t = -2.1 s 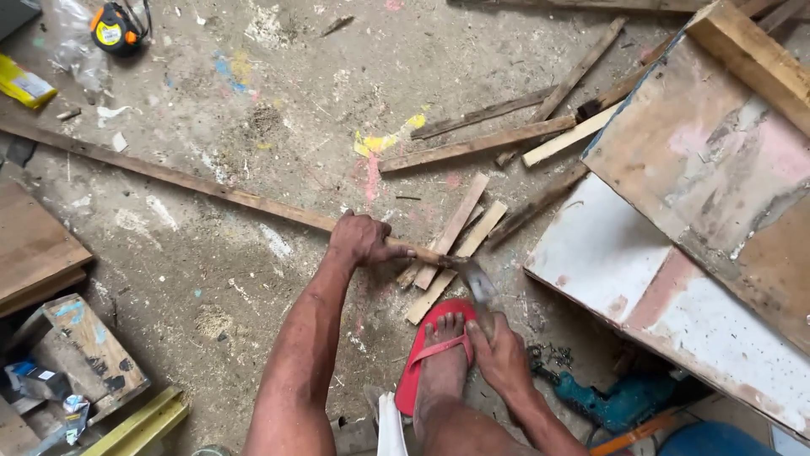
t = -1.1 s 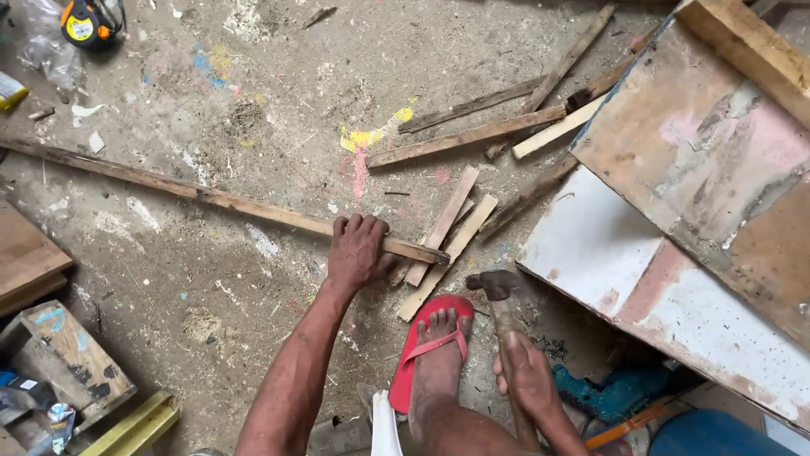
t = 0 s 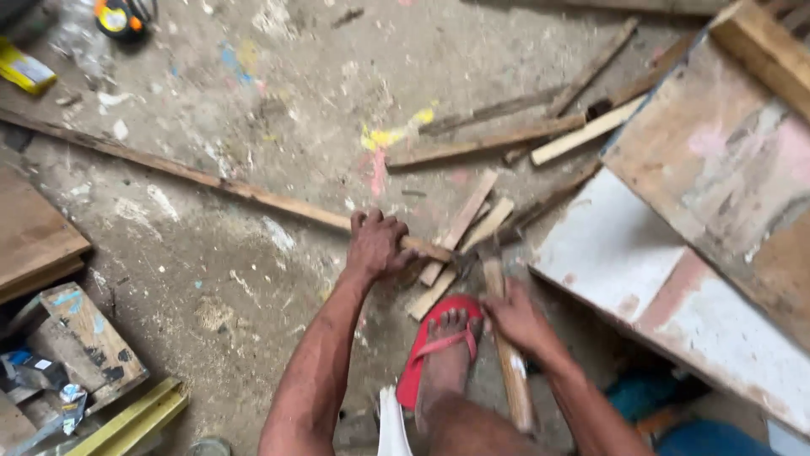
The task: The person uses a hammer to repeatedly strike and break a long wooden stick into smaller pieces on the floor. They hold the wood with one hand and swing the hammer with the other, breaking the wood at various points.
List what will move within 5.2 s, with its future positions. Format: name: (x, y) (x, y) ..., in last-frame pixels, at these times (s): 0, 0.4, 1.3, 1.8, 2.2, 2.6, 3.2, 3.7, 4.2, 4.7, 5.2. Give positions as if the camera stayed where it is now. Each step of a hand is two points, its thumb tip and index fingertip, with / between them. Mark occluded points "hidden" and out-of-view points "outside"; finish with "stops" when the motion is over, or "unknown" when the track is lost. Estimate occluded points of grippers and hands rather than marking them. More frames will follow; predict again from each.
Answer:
long wooden stick: (230, 186) (219, 194) (225, 184) (232, 183) (236, 178) (244, 188) (234, 185) (240, 237) (208, 306) outside hidden
claw hammer with wooden handle: (499, 304) (424, 208) (474, 300) (520, 294) (512, 322) (519, 304) (548, 337) (709, 375) outside outside outside
left hand: (415, 251)/(400, 239) (415, 251)/(407, 241) (425, 254)/(409, 239) (427, 252)/(406, 244) (420, 243)/(393, 242) (420, 259)/(391, 259) (413, 250)/(402, 233) (461, 280)/(438, 281) (463, 375)/(424, 364) outside unknown
right hand: (486, 294)/(485, 306) (416, 233)/(414, 214) (471, 271)/(468, 268) (502, 322)/(509, 298) (493, 335)/(500, 312) (496, 322)/(491, 324) (544, 362)/(554, 335) (716, 403)/(711, 336) outside outside outside

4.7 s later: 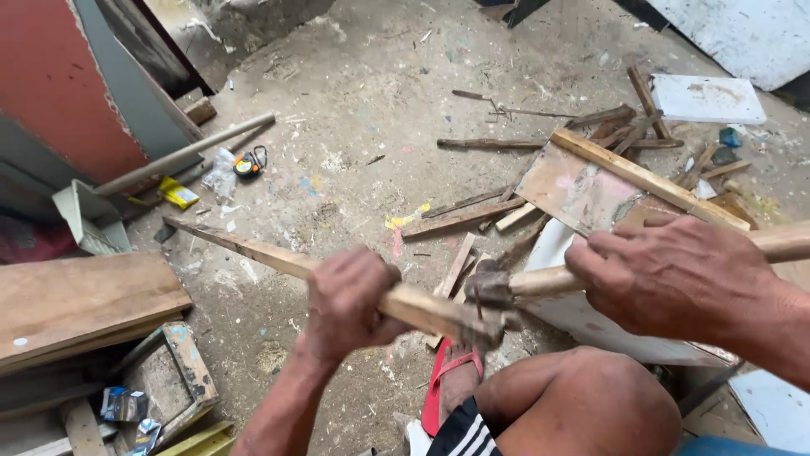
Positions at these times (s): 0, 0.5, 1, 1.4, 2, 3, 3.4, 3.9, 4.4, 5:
long wooden stick: (304, 267) (422, 197) (474, 191) (488, 189) (490, 201) (544, 223) (648, 213) (634, 244) (640, 249) (630, 241)
claw hammer with wooden handle: (576, 275) (676, 249) (689, 249) (661, 214) (679, 265) outside (776, 255) outside outside outside
left hand: (421, 289)/(387, 287) (553, 212)/(502, 202) (616, 203)/(552, 187) (629, 191)/(598, 157) (630, 213)/(593, 180) (612, 232)/(587, 201) (690, 250)/(634, 223) (656, 260)/(617, 239) (654, 258)/(608, 246) (637, 260)/(598, 242)
right hand: (591, 274)/(609, 262) (687, 262)/(689, 241) (671, 269)/(672, 241) (640, 237)/(646, 222) (645, 264)/(654, 253) outside (752, 259)/(740, 300) outside outside outside

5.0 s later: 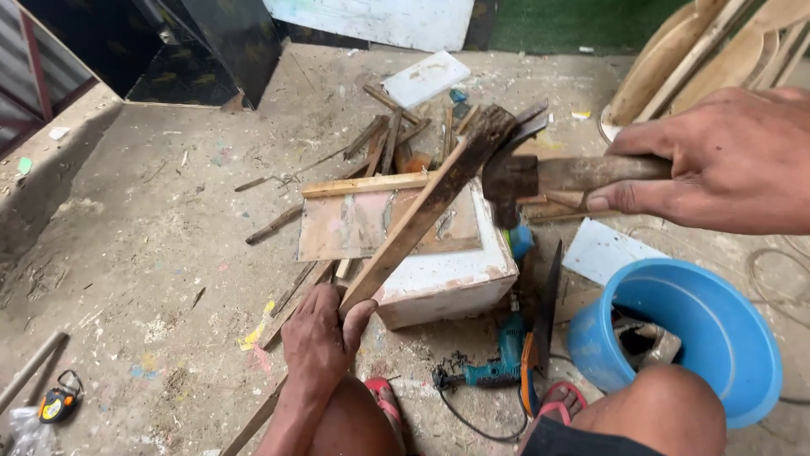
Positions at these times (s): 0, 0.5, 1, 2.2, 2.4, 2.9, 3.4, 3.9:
long wooden stick: (361, 290) (365, 283) (372, 304) (371, 290) (372, 295) (373, 287) (367, 282) (349, 305)
claw hammer with wooden handle: (582, 175) (581, 262) (623, 264) (541, 232) (562, 241) (518, 270) (456, 369) (448, 450)
left hand: (372, 304)/(343, 307) (380, 295)/(358, 305) (385, 312)/(353, 313) (386, 298)/(360, 308) (383, 303)/(358, 315) (383, 297)/(358, 306) (359, 290)/(361, 300) (384, 292)/(372, 289)
right hand: (608, 210)/(631, 185) (569, 293)/(594, 278) (613, 293)/(579, 252) (552, 253)/(565, 233) (557, 253)/(573, 222) (495, 294)/(518, 285) (458, 385)/(469, 396) (463, 429)/(457, 429)

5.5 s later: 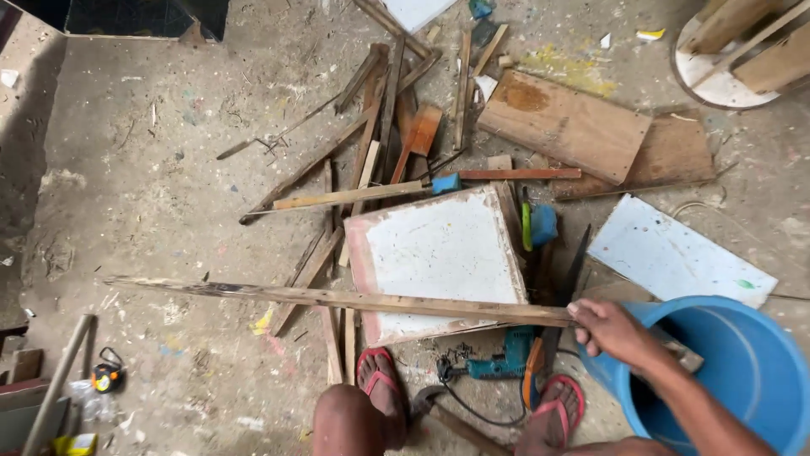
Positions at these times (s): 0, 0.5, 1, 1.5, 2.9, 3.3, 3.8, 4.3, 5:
long wooden stick: (348, 300) (419, 271) (411, 289) (381, 340) (360, 304) (303, 302) (298, 314) stops
plywood board with batten and one white face: (351, 198) (351, 198) (351, 198) (382, 235) (406, 206) (443, 264) (434, 255) (433, 253) (427, 262)
right hand: (577, 315)/(575, 315) (566, 332)/(559, 339) (586, 320)/(576, 316) (596, 375)/(581, 367) (537, 286)/(528, 281) (525, 268)/(522, 256) (523, 262)/(521, 250) (519, 255)/(522, 253) (508, 267)/(514, 259)

